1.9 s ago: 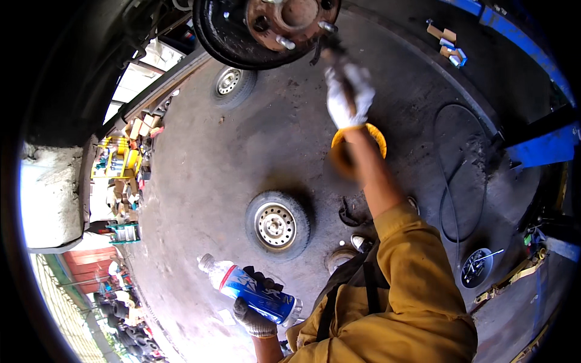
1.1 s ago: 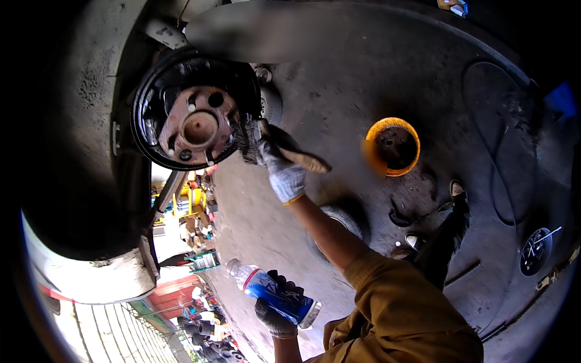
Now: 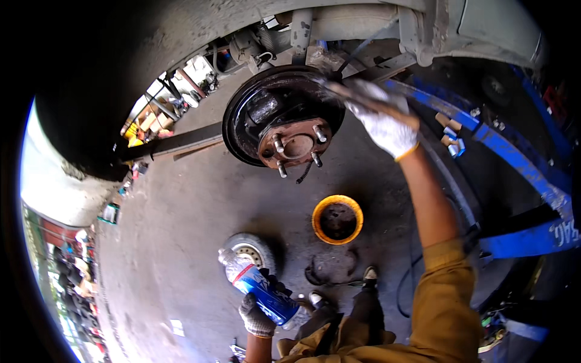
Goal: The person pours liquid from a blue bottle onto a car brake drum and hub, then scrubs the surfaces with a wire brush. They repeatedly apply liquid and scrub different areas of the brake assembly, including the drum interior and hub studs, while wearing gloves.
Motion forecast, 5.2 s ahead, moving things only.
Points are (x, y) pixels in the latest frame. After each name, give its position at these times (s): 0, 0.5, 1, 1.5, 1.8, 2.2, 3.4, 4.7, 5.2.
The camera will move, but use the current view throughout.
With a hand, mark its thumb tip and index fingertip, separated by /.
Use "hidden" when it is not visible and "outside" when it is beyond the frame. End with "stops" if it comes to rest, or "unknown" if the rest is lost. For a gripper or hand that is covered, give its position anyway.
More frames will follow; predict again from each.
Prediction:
plastic bottle with blue label: (261, 291) (260, 302) (254, 309) (253, 320) (248, 331) (262, 315) (263, 316) (333, 236) (346, 133)
wire brush with wooden handle: (365, 102) (221, 164) (244, 127) (375, 108) (359, 153) (268, 88) (374, 105) (372, 237) (385, 240)
left hand: (248, 298)/(264, 272) (247, 309)/(262, 285) (239, 312)/(254, 291) (239, 324)/(254, 302) (235, 334)/(250, 311) (249, 319)/(266, 301) (243, 321)/(258, 298) (296, 213)/(354, 207) (282, 100)/(328, 91)
right hand: (348, 101)/(338, 90) (234, 145)/(220, 145) (248, 118)/(240, 113) (358, 111)/(368, 99) (341, 148)/(346, 141) (250, 103)/(256, 92) (366, 124)/(352, 114) (351, 238)/(353, 235) (361, 242)/(359, 242)

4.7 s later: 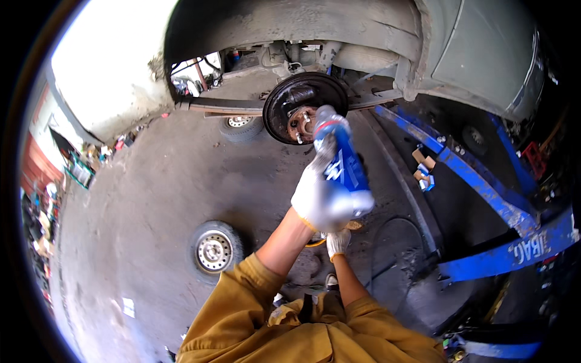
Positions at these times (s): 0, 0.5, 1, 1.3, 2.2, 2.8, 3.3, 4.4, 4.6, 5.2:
plastic bottle with blue label: (341, 163) (357, 111) (351, 102) (327, 116) (306, 135) (295, 143) (324, 112) (357, 137) (353, 137) (353, 135)
wire brush with wooden handle: (347, 225) (356, 232) hidden hidden hidden hidden (348, 237) (349, 239) (348, 238) (354, 231)
left hand: (327, 139)/(355, 151) (331, 85)/(352, 90) (329, 82)/(341, 83) (301, 97)/(318, 99) (274, 115)/(298, 114) (269, 124)/(287, 123) (299, 90)/(316, 87) (335, 110)/(355, 115) (333, 112)/(354, 117) (331, 110)/(350, 113)
right hand: (329, 222)/(330, 222) (336, 230)/(333, 231) (337, 233)/(332, 236) (332, 236)/(327, 238) (330, 245)/(327, 247) (324, 247)/(323, 248) (324, 240)/(323, 241) (324, 238)/(325, 241) (321, 240)/(323, 242) (329, 230)/(329, 231)

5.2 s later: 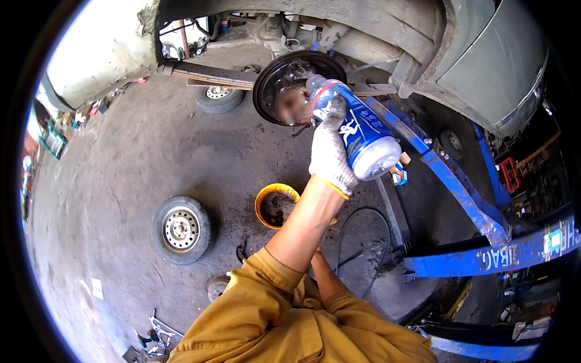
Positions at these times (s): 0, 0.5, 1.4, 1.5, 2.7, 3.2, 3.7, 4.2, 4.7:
plastic bottle with blue label: (356, 127) (338, 157) (360, 157) (355, 162) (351, 162) (367, 179) (382, 96) (396, 103) (398, 120)
wire brush with wooden handle: (330, 221) (362, 158) (423, 128) (431, 127) (477, 202) stops
left hand: (339, 97)/(355, 103) (326, 126)/(349, 139) (351, 126)/(361, 132) (346, 134)/(355, 139) (353, 140)/(350, 146) (367, 172)/(359, 171) (368, 81)/(382, 82) (382, 86)/(397, 91) (388, 106)/(402, 109)
right hand: (304, 217)/(304, 218) (354, 154)/(357, 152) (421, 123)/(417, 125) (429, 122)/(426, 123) (459, 210)/(454, 210) (373, 209)/(398, 185) (397, 118)/(427, 90) (409, 125)/(440, 101) (407, 138)/(438, 119)

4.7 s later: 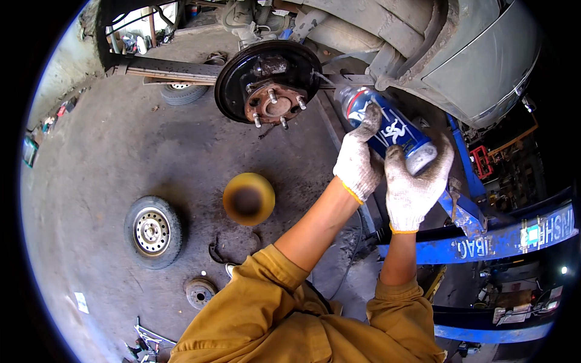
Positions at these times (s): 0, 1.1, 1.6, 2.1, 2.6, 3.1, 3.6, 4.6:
plastic bottle with blue label: (386, 127) (369, 118) (327, 103) (293, 152) (234, 204) (159, 194) (170, 113) (178, 128)
left hand: (375, 110)/(389, 112) (346, 92)/(368, 93) (297, 79)/(324, 76) (265, 141)/(291, 130) (237, 195)/(237, 199) (157, 223)/(123, 195) (155, 117)/(138, 93) (164, 135)/(150, 113)
right hand: (395, 149)/(431, 129) (391, 144)/(432, 114) (346, 129)/(394, 85) (309, 180)/(337, 136) (239, 215)/(233, 212) (168, 181)/(158, 183) (187, 98)/(179, 93) (191, 118)/(186, 114)

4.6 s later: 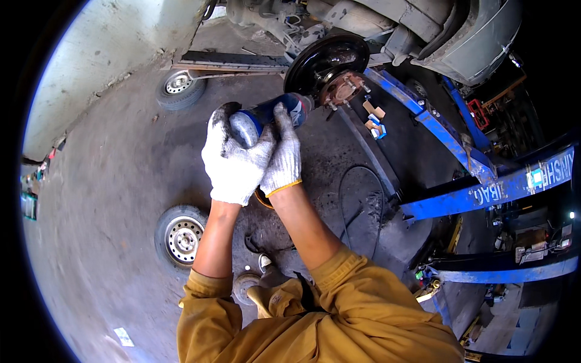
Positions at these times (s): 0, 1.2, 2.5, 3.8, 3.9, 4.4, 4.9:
plastic bottle with blue label: (270, 118) (362, 168) (408, 55) (393, 87) (393, 87) (400, 82) (408, 75)
rusty wheel hub with studs: (343, 91) (343, 91) (343, 91) (307, 96) (308, 96) (306, 93) (315, 90)
left hand: (263, 126)/(237, 105) (378, 189)/(345, 176) (358, 113)/(341, 101) (304, 99)/(297, 110) (305, 97)/(298, 109) (302, 102)/(293, 110) (316, 100)/(310, 117)
right hand: (279, 107)/(265, 105) (357, 174)/(370, 146) (402, 58)/(399, 52) (393, 85)/(385, 82) (393, 85)/(386, 81) (404, 81)/(394, 72) (405, 74)/(409, 61)

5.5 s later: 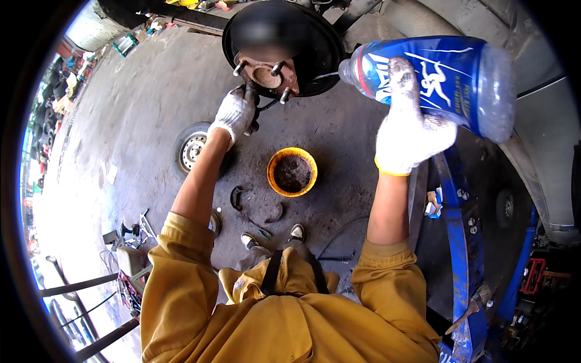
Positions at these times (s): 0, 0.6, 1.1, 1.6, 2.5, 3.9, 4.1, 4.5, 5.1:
plastic bottle with blue label: (428, 80) (420, 84) (421, 90) (408, 92) (415, 101) (446, 15) outside outside (429, 5)
rusty wheel hub with studs: (267, 74) (271, 72) (273, 71) (278, 70) (290, 67) (267, 76) stops
left hand: (255, 79)/(255, 101) (260, 83)/(261, 106) (264, 87)/(259, 106) (268, 88)/(264, 96) (280, 90)/(280, 90) (267, 93)/(266, 111) (268, 92)/(268, 111) (269, 90)/(274, 113) (279, 89)/(292, 111)
right hand: (393, 63)/(422, 62) (400, 65)/(410, 91) (387, 75)/(408, 83) (377, 81)/(414, 83) (408, 76)/(449, 87) outside outside outside outside

